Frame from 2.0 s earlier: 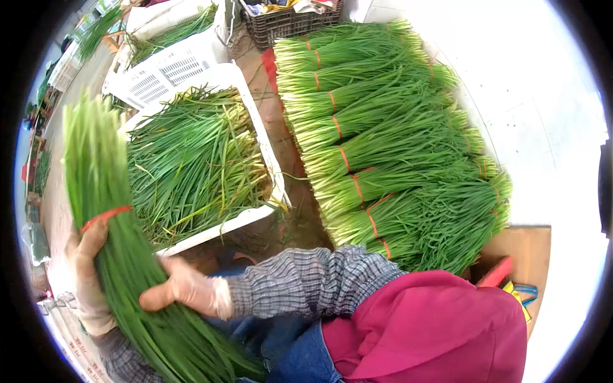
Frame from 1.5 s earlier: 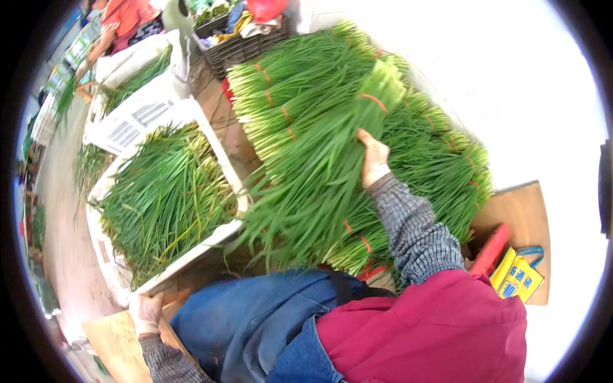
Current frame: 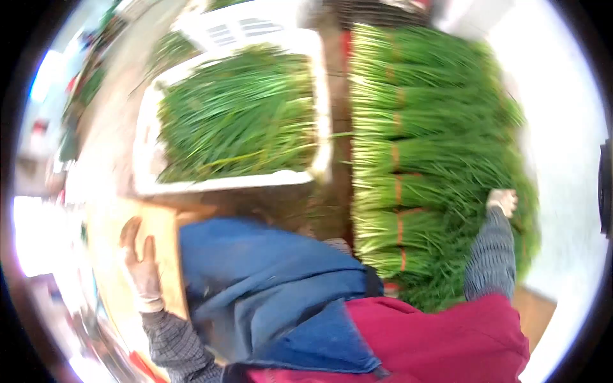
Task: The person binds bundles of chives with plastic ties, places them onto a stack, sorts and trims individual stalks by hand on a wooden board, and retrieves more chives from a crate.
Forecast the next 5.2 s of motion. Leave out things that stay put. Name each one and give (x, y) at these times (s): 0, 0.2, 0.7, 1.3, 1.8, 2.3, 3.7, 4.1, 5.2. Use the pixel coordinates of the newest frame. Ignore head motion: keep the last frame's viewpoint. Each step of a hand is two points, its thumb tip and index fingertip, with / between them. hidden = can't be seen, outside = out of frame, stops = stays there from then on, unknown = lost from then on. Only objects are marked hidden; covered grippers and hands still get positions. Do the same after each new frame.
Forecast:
single red plastic tie: hidden hidden hidden hidden outside (168, 380) (124, 241) stops
left hand: (148, 241)/(139, 220) (150, 298)/(136, 284) outside outside outside outside (164, 371)/(152, 367) (175, 303)/(169, 293) (220, 243)/(219, 232)
right hand: (503, 194)/(514, 194) (446, 139)/(451, 121) (163, 313)/(159, 312) (158, 340)/(159, 340) outside/(168, 381) outside (125, 286)/(125, 288) (129, 230)/(132, 230) (299, 87)/(286, 73)

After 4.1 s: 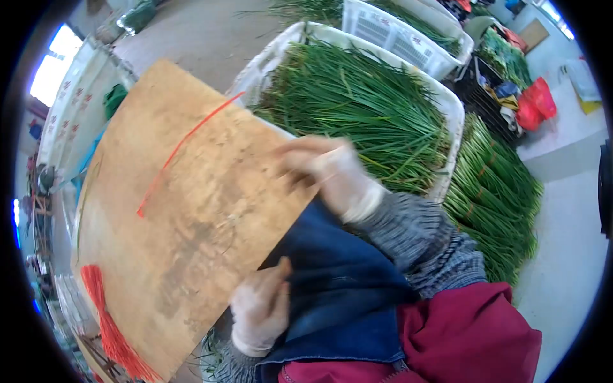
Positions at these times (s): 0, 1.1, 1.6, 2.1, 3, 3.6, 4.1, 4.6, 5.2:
loose bunch of chives: hidden (385, 126) (391, 119) (363, 109) (349, 122) (348, 126) (353, 139) (348, 138) (349, 125)
left hand: (275, 282)/(280, 268) (345, 234)/(348, 223) (360, 200)/(365, 195) (390, 143)/(399, 156) (349, 144)/(354, 148) (348, 145)/(356, 149) (353, 159)/(356, 163) (349, 165)/(355, 166) (355, 158)/(360, 158)
right hand: (291, 160)/(280, 159) (435, 140)/(431, 121) (441, 125)/(437, 113) (404, 131)/(406, 124) (438, 132)/(442, 128) (431, 156)/(436, 151) (371, 186)/(380, 187) (395, 158)/(391, 168) (373, 165)/(367, 166)

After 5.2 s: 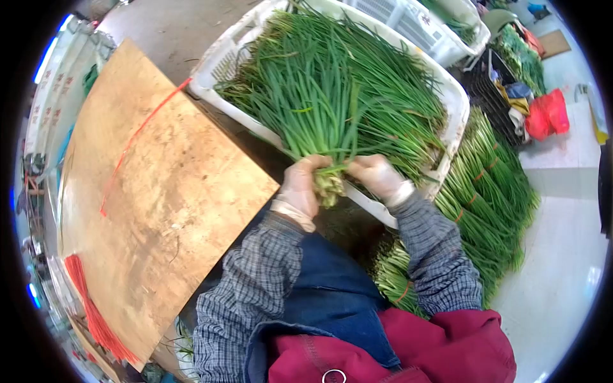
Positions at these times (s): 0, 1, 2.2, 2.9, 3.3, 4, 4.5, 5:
loose bunch of chives: (321, 115) (110, 377) (159, 355) hidden hidden hidden (73, 318) (69, 320)
left hand: (323, 158)/(330, 158) outside (162, 376)/(168, 358) unknown
right hand: (346, 166)/(340, 165) (191, 382)/(188, 359) (173, 357)/(173, 351) unknown

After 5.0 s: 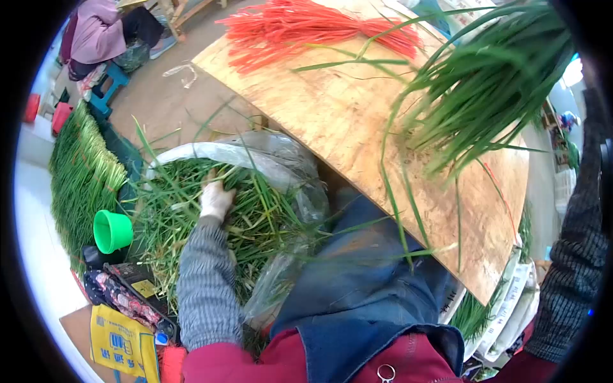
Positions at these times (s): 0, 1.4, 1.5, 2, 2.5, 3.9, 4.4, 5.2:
loose bunch of chives: (493, 81) (500, 98) (500, 102) (413, 183) (389, 164) (407, 164) (390, 153) (390, 166)
left hand: (233, 191)/(223, 173) (294, 200)/(300, 185) (281, 179)/(289, 160) (360, 99)/(362, 79) (322, 255)/(332, 222) (365, 252)/(385, 240) (321, 277)/(300, 229) (277, 261)/(252, 218)

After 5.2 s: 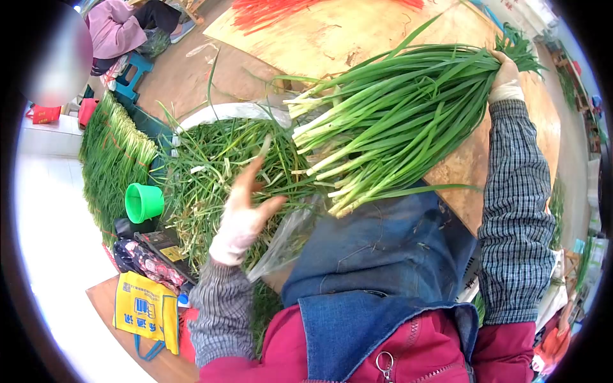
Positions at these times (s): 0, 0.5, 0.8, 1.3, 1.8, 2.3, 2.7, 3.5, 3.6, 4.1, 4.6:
loose bunch of chives: (407, 115) (413, 115) (418, 120) (422, 125) (424, 113) (421, 122) (438, 126) (426, 118) (425, 121) (423, 117) (421, 110)
left hand: (280, 201)/(259, 159) (230, 208)/(227, 200) (285, 168)/(295, 154) (224, 213)/(233, 216) (343, 142)/(330, 140) (207, 213)/(199, 209) (335, 173)/(351, 149) (238, 165)/(229, 141) (298, 145)/(298, 113) (247, 137)/(252, 135) (330, 143)/(328, 127)
right hand: (491, 48)/(483, 47) (492, 47)/(480, 41) (497, 40)/(487, 33) (501, 42)/(490, 35) (495, 35)/(485, 29) (491, 38)/(478, 33) (514, 30)/(497, 18) (478, 20)/(466, 18) (479, 21)/(466, 19) (472, 26)/(466, 28) (476, 26)/(470, 29)

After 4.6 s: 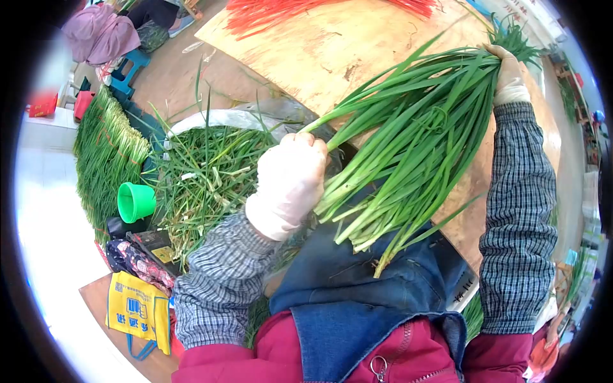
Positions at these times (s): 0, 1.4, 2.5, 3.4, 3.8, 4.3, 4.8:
loose bunch of chives: (421, 129) (440, 157) stops
few trimmed chive stalks: hidden (457, 202) (465, 206) (465, 226) (476, 217) (489, 224) (462, 223)
left hand: (322, 166)/(320, 150) (414, 265)/(416, 255) (390, 277)/(386, 277) (386, 254)/(377, 250) (382, 251)/(382, 252) (380, 273)/(391, 271) (412, 248)/(412, 228)
right hand: (487, 42)/(481, 43) (427, 234)/(420, 241) (441, 231)/(427, 230) (437, 246)/(428, 256) (440, 234)/(436, 244) (465, 236)/(445, 233) (432, 250)/(423, 242)

